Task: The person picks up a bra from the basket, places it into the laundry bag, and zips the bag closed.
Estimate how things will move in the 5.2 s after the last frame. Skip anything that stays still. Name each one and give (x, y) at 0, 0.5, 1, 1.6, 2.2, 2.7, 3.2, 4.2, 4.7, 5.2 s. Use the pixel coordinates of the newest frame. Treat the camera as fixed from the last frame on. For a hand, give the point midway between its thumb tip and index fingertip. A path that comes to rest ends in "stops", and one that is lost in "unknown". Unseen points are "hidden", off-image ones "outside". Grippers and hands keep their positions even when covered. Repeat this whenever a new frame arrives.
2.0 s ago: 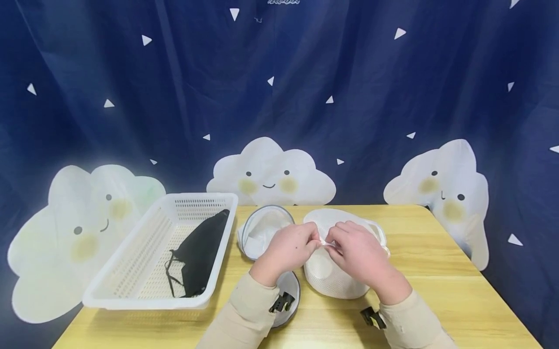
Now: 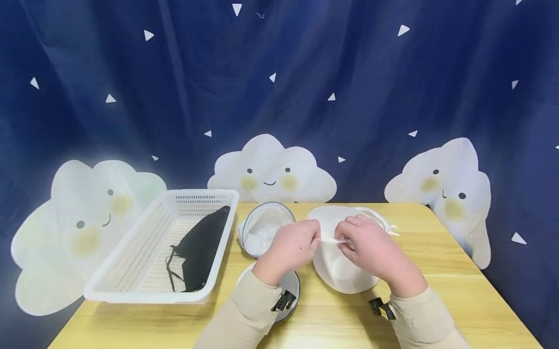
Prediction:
left hand: (315, 241) (319, 244) (318, 242) (309, 234) (309, 235) (310, 237) (313, 239) (317, 240) (310, 234) (307, 232)
right hand: (340, 243) (334, 247) (334, 248) (338, 249) (347, 245) (335, 247) (329, 245) (331, 249) (332, 251) (339, 248)

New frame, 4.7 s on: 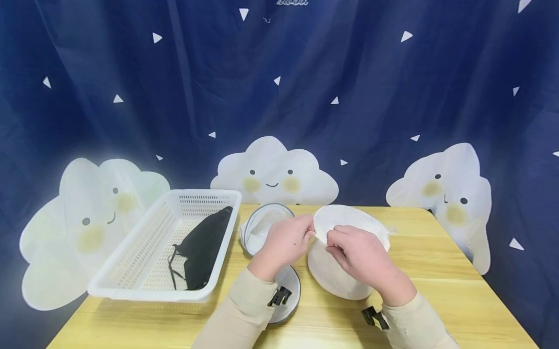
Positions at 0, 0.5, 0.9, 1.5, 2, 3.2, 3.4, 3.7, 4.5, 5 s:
left hand: (311, 235) (309, 233) (309, 236) (315, 239) (318, 242) (310, 242) (310, 242) (307, 240) (314, 246) (319, 250)
right hand: (333, 252) (340, 250) (340, 245) (333, 244) (329, 247) (332, 248) (332, 249) (337, 250) (344, 249) (335, 249)

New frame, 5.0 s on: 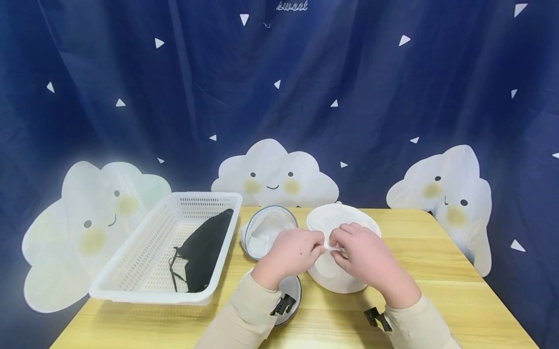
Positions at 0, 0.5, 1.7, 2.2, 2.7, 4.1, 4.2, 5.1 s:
left hand: (320, 251) (324, 252) (320, 250) (313, 245) (310, 243) (322, 251) stops

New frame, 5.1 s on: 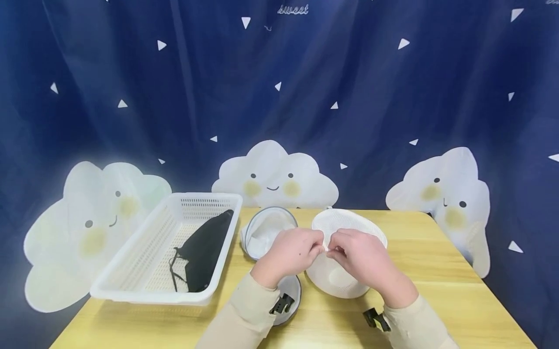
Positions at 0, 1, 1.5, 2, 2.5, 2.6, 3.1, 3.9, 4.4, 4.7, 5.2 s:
right hand: (330, 256) (338, 256) (334, 252) (331, 252) (332, 254) (332, 254) (335, 255) (342, 254) (338, 253) (334, 255) (331, 256)

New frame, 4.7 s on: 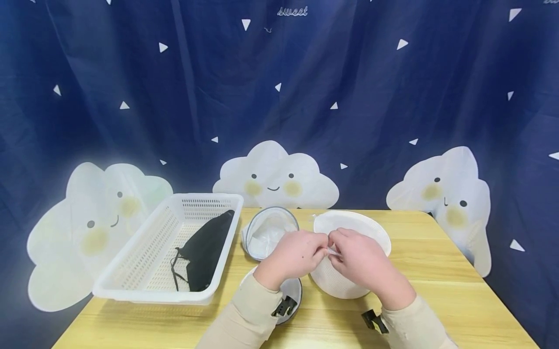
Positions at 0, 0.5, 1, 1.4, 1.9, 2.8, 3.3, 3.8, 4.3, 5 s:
left hand: (323, 254) (321, 253) (320, 252) (313, 248) (312, 245) (313, 247) (317, 249) (322, 254) (323, 255) (313, 249)

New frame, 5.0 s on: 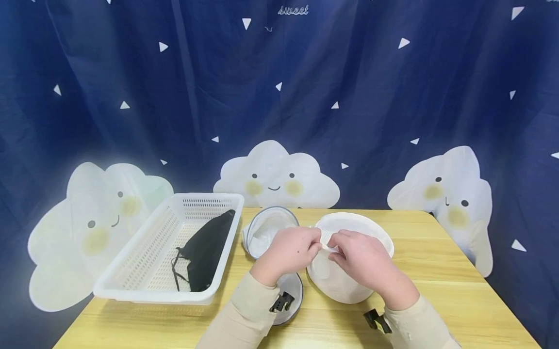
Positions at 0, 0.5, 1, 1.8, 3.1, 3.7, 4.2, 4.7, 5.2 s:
left hand: (314, 249) (318, 252) (324, 256) (316, 248) (317, 253) (312, 245) (305, 237) (311, 233) (312, 235)
right hand: (330, 256) (332, 254) (332, 255) (332, 256) (330, 256) (333, 254) (332, 257) (318, 259) (360, 223)

